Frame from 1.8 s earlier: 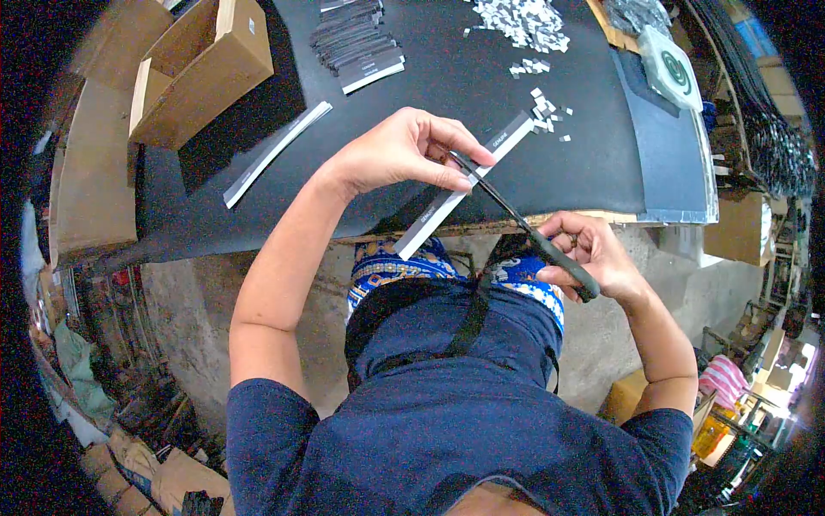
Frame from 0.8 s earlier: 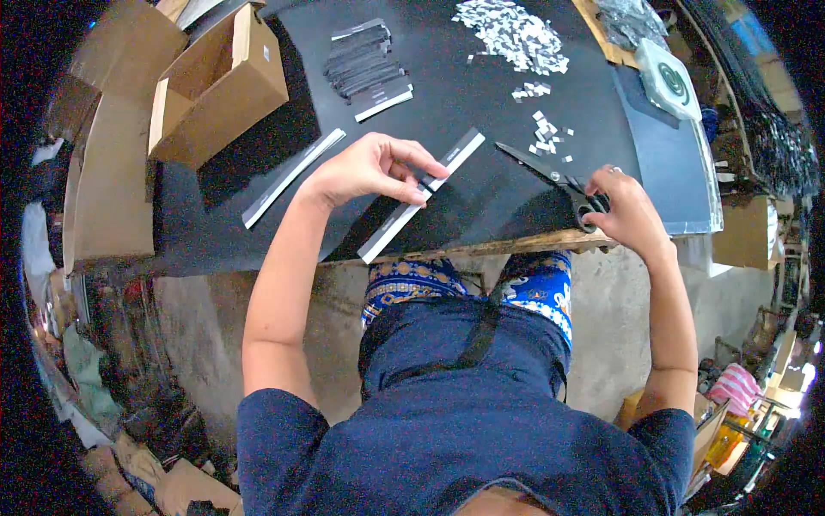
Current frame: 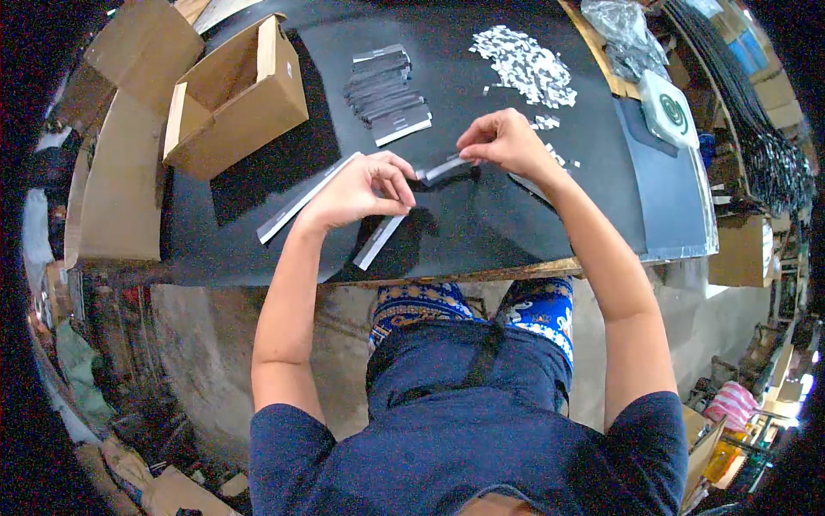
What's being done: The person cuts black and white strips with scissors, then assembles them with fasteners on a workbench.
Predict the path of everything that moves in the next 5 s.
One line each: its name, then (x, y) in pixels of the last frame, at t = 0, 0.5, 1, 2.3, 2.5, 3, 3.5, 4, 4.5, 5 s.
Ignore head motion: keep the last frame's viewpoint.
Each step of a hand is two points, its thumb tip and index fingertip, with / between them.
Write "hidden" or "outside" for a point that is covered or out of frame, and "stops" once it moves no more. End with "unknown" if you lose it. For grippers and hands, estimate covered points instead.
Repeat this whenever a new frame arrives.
black and white strip: (380, 239) (386, 231) (436, 242) (444, 188) (441, 189) (441, 188) (441, 188) (434, 189) stops
short black and white strip: (447, 166) (476, 129) (507, 207) (498, 211) (498, 211) (510, 212) (455, 218) (433, 211) (433, 195) (432, 194)
short black and white strip: (445, 174) (438, 152) stops
left hand: (408, 216)/(407, 206) (409, 207)/(391, 198) (457, 216)/(445, 196) (411, 201)/(412, 188) stops
right hand: (464, 154)/(460, 148) (495, 132)/(486, 120) (500, 196)/(499, 185) (483, 183)/(477, 175) (498, 186)/(493, 171) (522, 213)/(524, 204) (478, 215)/(470, 210) (456, 208)/(455, 203) (453, 198)/(454, 190) (454, 196)/(455, 190)

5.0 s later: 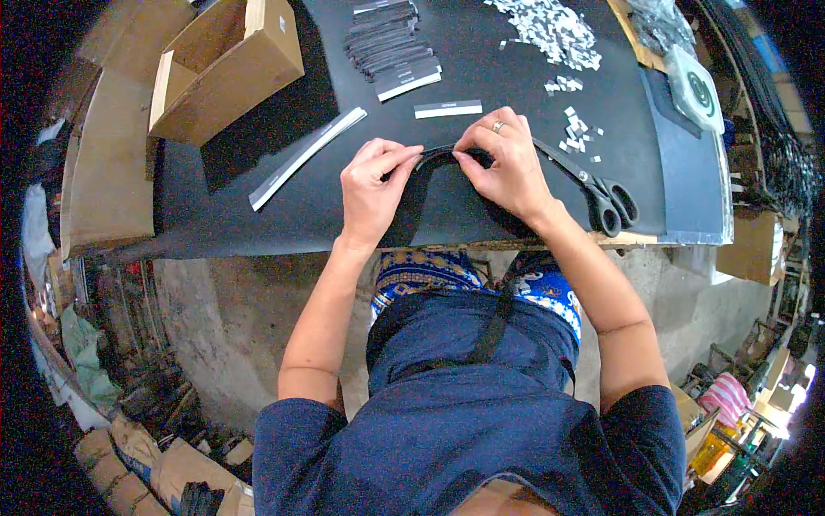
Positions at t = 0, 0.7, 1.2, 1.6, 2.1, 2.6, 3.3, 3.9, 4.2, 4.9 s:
black and white strip: (438, 150) (438, 150) (437, 151) (438, 151) (438, 155) (477, 166) (507, 192) (510, 199) (514, 204) (507, 171)
left hand: (413, 159)/(418, 146) (415, 158)/(418, 148) (415, 160)/(418, 147) (415, 160)/(418, 148) (417, 158)/(417, 149) (467, 175)/(473, 161) (494, 192)/(498, 184) (504, 201)/(502, 197) (508, 197)/(502, 197) (505, 166)/(504, 168)
right hand: (466, 157)/(467, 151) (465, 156)/(466, 150) (463, 154)/(467, 147) (462, 153)/(467, 146) (468, 150)/(462, 146) (496, 171)/(488, 154) (528, 209)/(520, 184) (525, 206)/(518, 194) (528, 213)/(527, 187) (617, 224)/(618, 188)

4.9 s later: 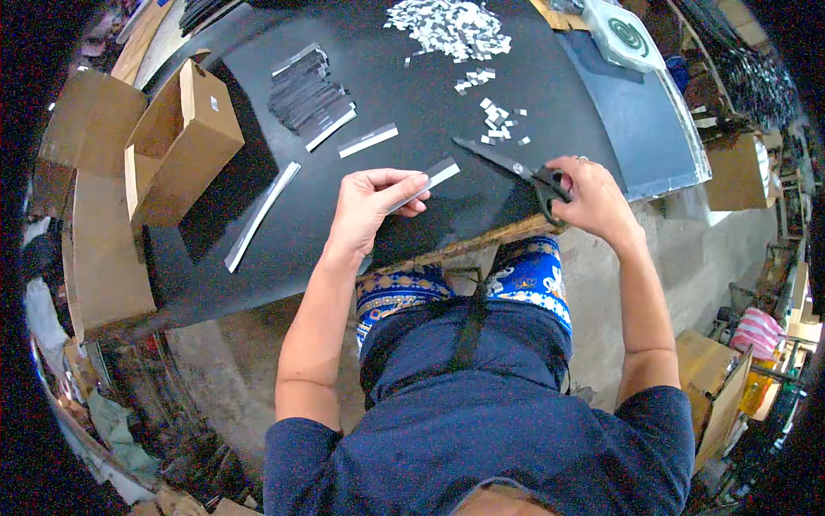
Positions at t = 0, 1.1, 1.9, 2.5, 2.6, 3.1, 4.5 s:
black scissors: (526, 174) (490, 205) (495, 202) (500, 202) (503, 196) (507, 169) (506, 228)
black and white strip: (424, 182) (438, 184) (447, 182) (447, 182) (449, 182) (489, 204) (432, 214)
left hand: (419, 179)/(423, 180) (435, 176)/(439, 177) (443, 172)/(449, 173) (452, 170)/(455, 173) (453, 172)/(456, 175) (486, 206)/(489, 197) (453, 190)/(459, 197)
right hand: (561, 198)/(552, 162) (487, 247)/(496, 221) (493, 243)/(502, 217) (502, 241)/(508, 219) (503, 236)/(509, 214) (501, 210)/(510, 172) (504, 272)/(513, 244)

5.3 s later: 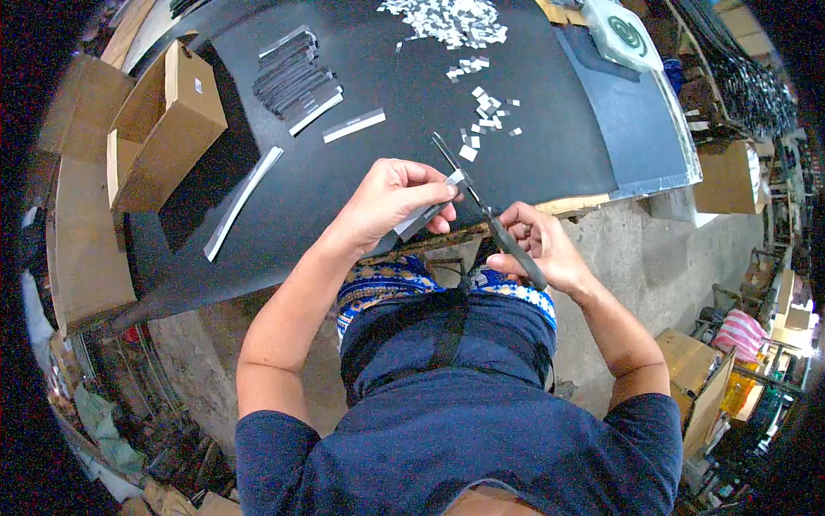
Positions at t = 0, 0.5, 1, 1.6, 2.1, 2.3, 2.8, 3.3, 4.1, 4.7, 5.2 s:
black scissors: (491, 217) (491, 215) (493, 213) (496, 205) (564, 136) (563, 137) stops
black and white strip: (420, 214) (423, 212) (429, 206) (432, 193) (421, 183) (412, 178) (403, 154) (351, 134) stops
short black and white strip: hidden hidden hidden hidden hidden hidden hidden (374, 116) (409, 213) stops
small black and white offcuts: (486, 116) (486, 116) (486, 116) (486, 116) (486, 116) (486, 116) (486, 116) (486, 116) (486, 116) (475, 42) (487, 61)
left hand: (454, 187)/(453, 197) (456, 186)/(457, 196) (459, 186)/(458, 196) (460, 174)/(463, 183) (437, 165)/(440, 175) (424, 158)/(428, 165) (400, 140)/(403, 139) (346, 143)/(348, 145) (335, 136)/(319, 131) (248, 183)/(232, 168) (256, 185)/(242, 172)
right hand: (486, 263)/(496, 234) (486, 261)/(496, 232) (488, 257)/(499, 231) (492, 248)/(503, 228) (560, 159)/(589, 146) (571, 161)/(592, 146) (402, 170)/(415, 158) (375, 127)/(383, 124) (440, 203)/(419, 158) (450, 88)/(440, 52) (426, 188)/(420, 164)

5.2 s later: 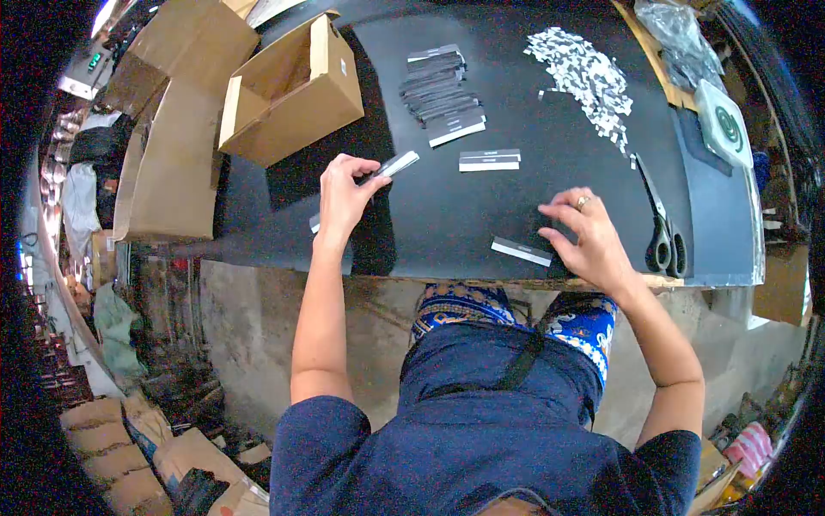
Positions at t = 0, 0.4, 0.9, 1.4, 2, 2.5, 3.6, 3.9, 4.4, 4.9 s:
bunch of long black and white strips: (370, 179) (370, 179) (370, 180) (370, 180) (369, 181) (370, 178) (520, 206) stops
left hand: (385, 180)/(374, 163) (385, 178)/(375, 165) (383, 176)/(373, 167) (382, 178)/(372, 169) (381, 178)/(373, 170) (371, 179)/(362, 168) (519, 211)/(524, 197) (520, 211)/(526, 197) (519, 212)/(528, 200) (508, 208)/(519, 197)
right hand: (547, 235)/(548, 212) (537, 267)/(540, 241) unknown

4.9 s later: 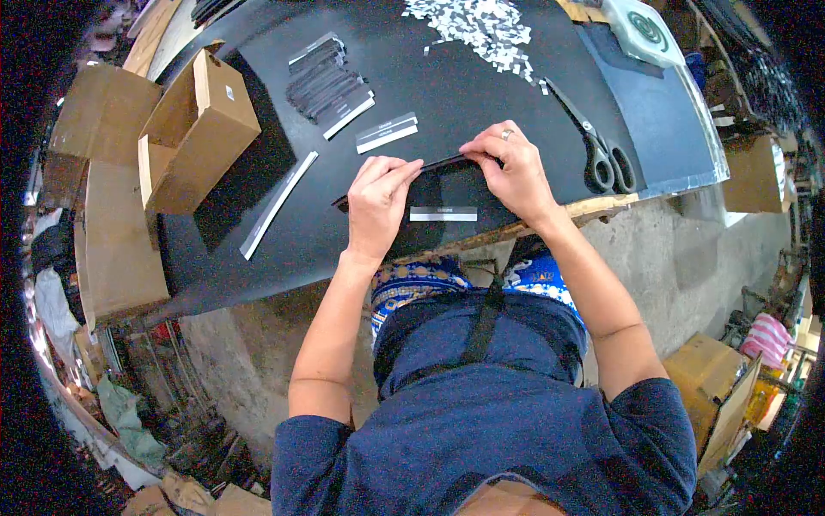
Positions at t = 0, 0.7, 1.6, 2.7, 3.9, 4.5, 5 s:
short black and white strip: (443, 214) (437, 218) (438, 168) (436, 167) hidden hidden hidden
bunch of long black and white strips: (421, 166) (413, 169) (413, 170) (414, 170) (424, 183) (426, 190) (433, 171)
right hand: (473, 156)/(469, 152) (459, 216)/(464, 209) (456, 167)/(456, 160) (458, 158)/(449, 154) (468, 181)/(459, 152) (486, 186)/(473, 153) (604, 171)/(610, 137)

